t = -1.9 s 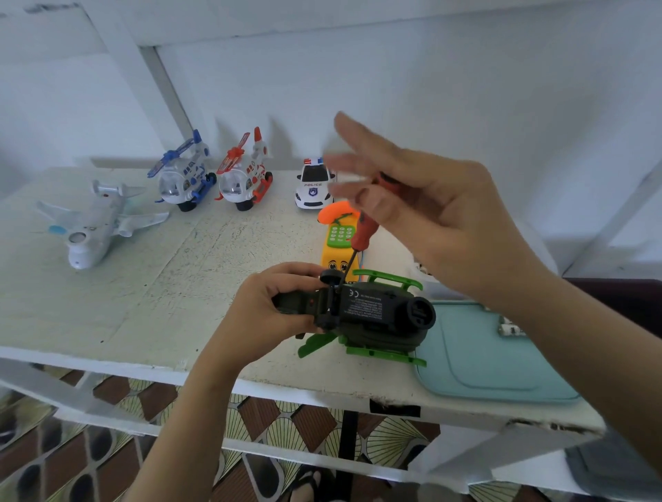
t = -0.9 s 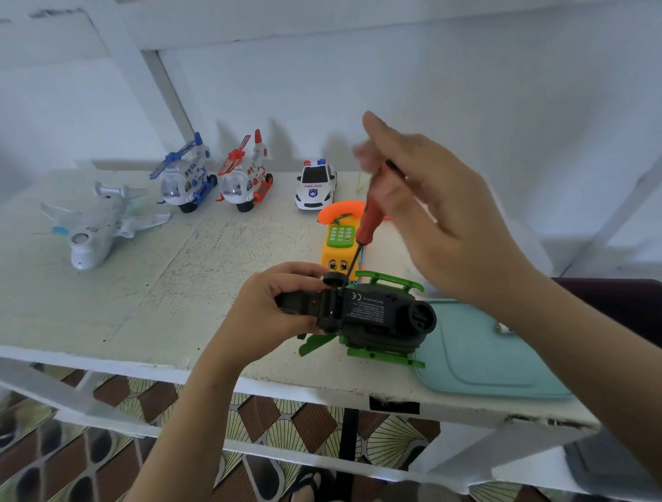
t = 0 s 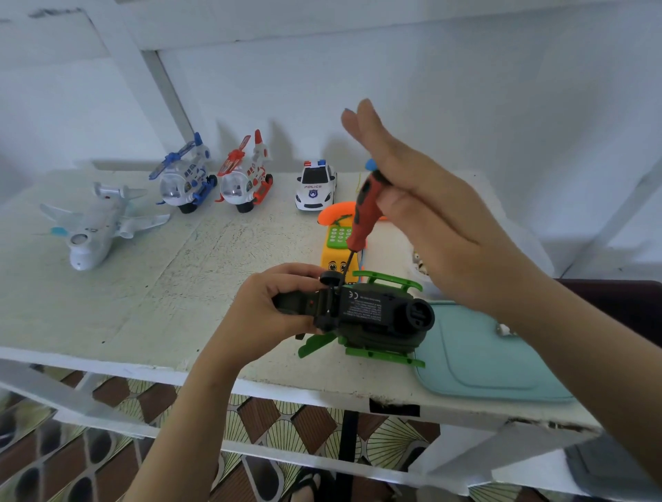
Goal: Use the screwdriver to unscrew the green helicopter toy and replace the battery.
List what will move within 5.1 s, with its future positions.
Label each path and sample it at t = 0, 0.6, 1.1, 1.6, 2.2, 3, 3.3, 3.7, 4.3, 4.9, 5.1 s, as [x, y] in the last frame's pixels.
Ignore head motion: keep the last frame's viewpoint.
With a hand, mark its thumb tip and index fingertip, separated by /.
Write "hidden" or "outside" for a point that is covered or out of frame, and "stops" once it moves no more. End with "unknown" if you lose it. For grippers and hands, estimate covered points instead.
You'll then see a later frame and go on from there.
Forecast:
green toy helicopter: [361, 319] [362, 320] [361, 317] [361, 318] [362, 318] [360, 319] [359, 316] [349, 319] [346, 316] [289, 295] [259, 271]
red-handled screwdriver: [360, 232] [369, 235] [362, 243] [361, 235] [375, 235] [381, 243] [391, 249] [435, 246] [431, 321] [426, 318] [425, 317]
left hand: [324, 329]/[336, 293] [328, 332]/[337, 294] [325, 330]/[334, 293] [326, 330]/[336, 296] [326, 330]/[337, 294] [326, 330]/[335, 296] [323, 329]/[336, 297] [316, 338]/[322, 306] [310, 335]/[316, 302] [227, 296]/[247, 280] [146, 228]/[200, 248]
right hand: [374, 185]/[354, 111] [364, 189]/[360, 129] [341, 209]/[327, 159] [375, 180]/[348, 144] [378, 190]/[371, 133] [378, 226]/[372, 188] [406, 208]/[397, 224] [447, 263]/[437, 232] [437, 340]/[428, 311] [341, 310]/[306, 250] [290, 308]/[281, 225]

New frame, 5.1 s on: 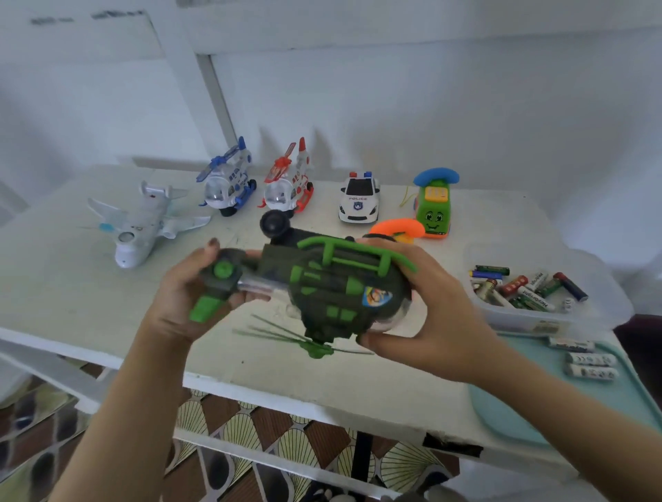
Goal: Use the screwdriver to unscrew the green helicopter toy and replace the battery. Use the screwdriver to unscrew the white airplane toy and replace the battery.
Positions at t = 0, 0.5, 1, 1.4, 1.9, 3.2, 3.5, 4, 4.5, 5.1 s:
green toy helicopter: [326, 290] [297, 244] [299, 249] [303, 250] stops
white toy airplane: [145, 224] [145, 224] [145, 224] [145, 224] [145, 224] [132, 225] [124, 223] [138, 170] [247, 184] [342, 260]
white battery cover: hidden hidden hidden hidden hidden hidden hidden [106, 160] [214, 175] [319, 257]
left hand: [222, 240]/[265, 262] [271, 229]/[293, 234] [286, 239]/[301, 239] [287, 240]/[300, 239] [294, 239]/[299, 240] [118, 252]/[119, 268] [91, 249]/[93, 246] [104, 232]/[91, 220] [187, 239]/[161, 192] [296, 303]/[279, 262]
right hand: [358, 332]/[356, 245] [293, 264]/[302, 251] [289, 269]/[278, 274] [314, 276]/[312, 282] [310, 263]/[323, 266] [187, 266]/[174, 269] [160, 251]/[159, 254] [109, 198]/[117, 198] [191, 216]/[209, 193] [420, 339]/[404, 328]

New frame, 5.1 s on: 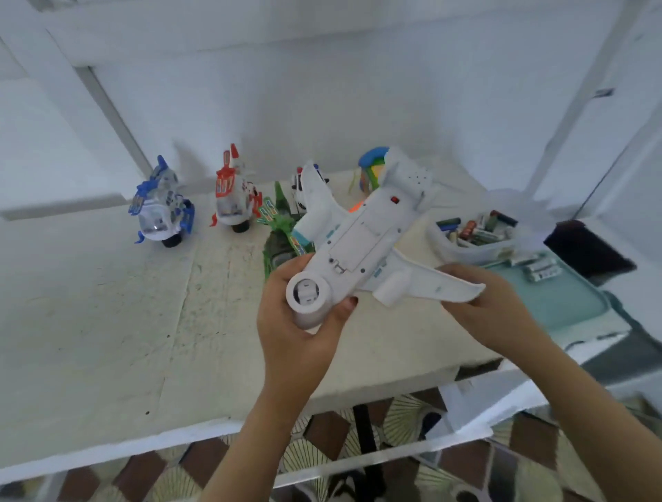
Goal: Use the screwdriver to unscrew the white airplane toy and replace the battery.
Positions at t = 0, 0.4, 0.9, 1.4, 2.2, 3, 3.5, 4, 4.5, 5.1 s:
red-handled screwdriver: [471, 284] [475, 286] [551, 259] [455, 274] [413, 293] [413, 291] [421, 297] [416, 306] [416, 297] [417, 292]
white toy airplane: [357, 246] [409, 308] [416, 309] [411, 308] [402, 316] stops
white battery cover: [355, 246] [404, 307] [409, 310] [406, 309] [399, 314] stops
left hand: [349, 296]/[313, 264] [394, 353]/[362, 311] [401, 355]/[372, 320] [395, 349]/[366, 316] [392, 349]/[367, 316] stops
right hand: [440, 293]/[426, 288] [503, 304]/[507, 293] [588, 241]/[592, 215] [458, 262]/[486, 238] [413, 289]/[416, 269] [417, 263]/[409, 244] [424, 267]/[416, 253] [414, 276]/[405, 256] [413, 272]/[401, 251] [412, 262]/[399, 238]

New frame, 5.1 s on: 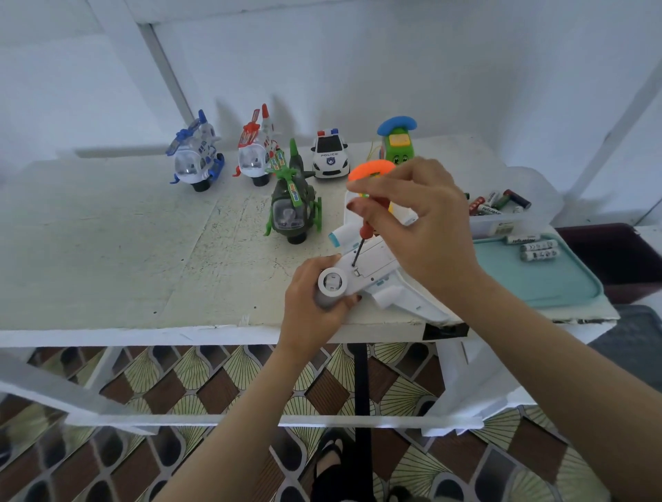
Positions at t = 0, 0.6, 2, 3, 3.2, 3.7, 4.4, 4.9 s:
red-handled screwdriver: [368, 228] [363, 231] [361, 230] [387, 319] [374, 324] [376, 335] [385, 331] [421, 324]
left hand: [355, 293]/[341, 263] [356, 294]/[341, 263] [354, 293]/[340, 265] [356, 293]/[341, 267] [355, 291]/[340, 266] [355, 292]/[340, 267] [360, 294]/[339, 270] [373, 298]/[341, 265]
right hand: [357, 191]/[354, 173] [347, 197]/[348, 188] [355, 213]/[340, 186] [379, 314]/[400, 335] [369, 323]/[385, 345] [366, 329]/[383, 356] [373, 329]/[394, 352] [408, 322]/[442, 357]

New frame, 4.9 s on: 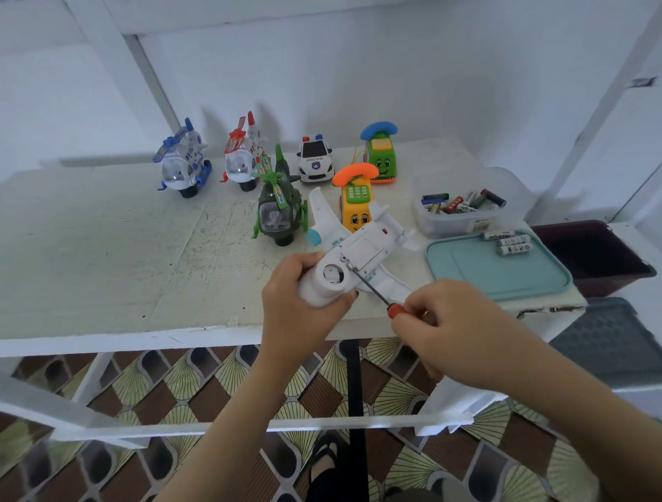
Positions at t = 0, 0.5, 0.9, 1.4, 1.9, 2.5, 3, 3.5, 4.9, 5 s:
red-handled screwdriver: [399, 313] [396, 282] [354, 269] [340, 256] [331, 252] [324, 249] [333, 249] [329, 241] [320, 235] [320, 233]
white toy airplane: [358, 248] [307, 188] [292, 178] [297, 174] [297, 168] [295, 167] [295, 169] [294, 171] [290, 161] [292, 159]
white battery cover: [361, 252] [323, 190] [306, 183] [309, 180] [310, 171] [309, 169] [308, 170] [307, 172] [305, 159] [306, 157]
left hand: [356, 292]/[325, 262] [299, 237]/[256, 205] [289, 230]/[267, 195] [295, 230]/[276, 193] [298, 224]/[279, 187] [297, 219]/[278, 180] [291, 220]/[276, 180] [292, 221]/[276, 185] [289, 211]/[273, 176] [291, 208]/[275, 173]
right hand: [387, 312]/[420, 343] [387, 283]/[394, 317] [347, 267]/[357, 297] [337, 255]/[336, 282] [329, 254]/[325, 273] [322, 251]/[321, 272] [332, 253]/[328, 271] [327, 243]/[325, 262] [317, 237]/[321, 259] [316, 236]/[322, 259]

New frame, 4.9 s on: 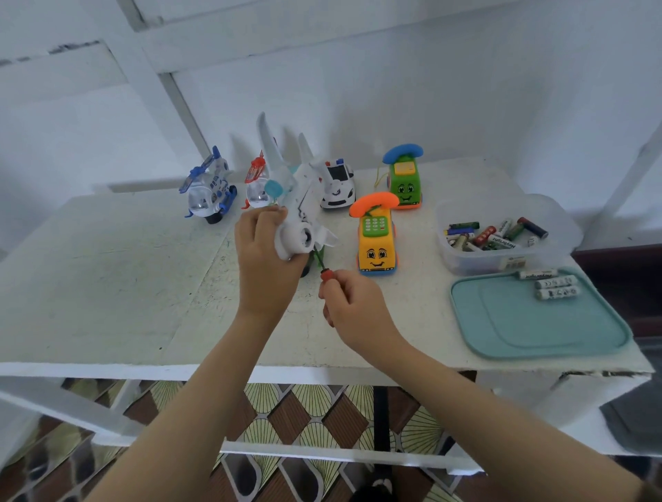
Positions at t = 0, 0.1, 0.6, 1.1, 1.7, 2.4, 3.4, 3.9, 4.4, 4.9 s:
red-handled screwdriver: [328, 277] [328, 275] [338, 267] [329, 238] [308, 223] [307, 223] [319, 221] [319, 214] [341, 214] [398, 177]
white toy airplane: [300, 198] [302, 196] [301, 195] [300, 178] [305, 168] [307, 169] [316, 168] [317, 163] [309, 157] [306, 118]
white battery cover: [310, 201] [313, 199] [308, 198] [305, 181] [311, 171] [312, 172] [321, 174] [328, 260] stops
left hand: [300, 248]/[282, 214] [301, 245]/[284, 212] [294, 237]/[276, 199] [290, 226]/[277, 181] [300, 213]/[284, 180] [300, 214]/[287, 179] [300, 214]/[297, 183] [304, 211]/[300, 181] [306, 196]/[286, 165] [293, 153]/[269, 121]
right hand: [325, 280]/[329, 304] [324, 279]/[330, 304] [339, 264]/[336, 285] [323, 232]/[346, 263] [304, 221]/[307, 253] [308, 223]/[301, 247] [321, 222]/[314, 244] [319, 214]/[312, 236] [340, 214]/[336, 236] [397, 165]/[385, 189]

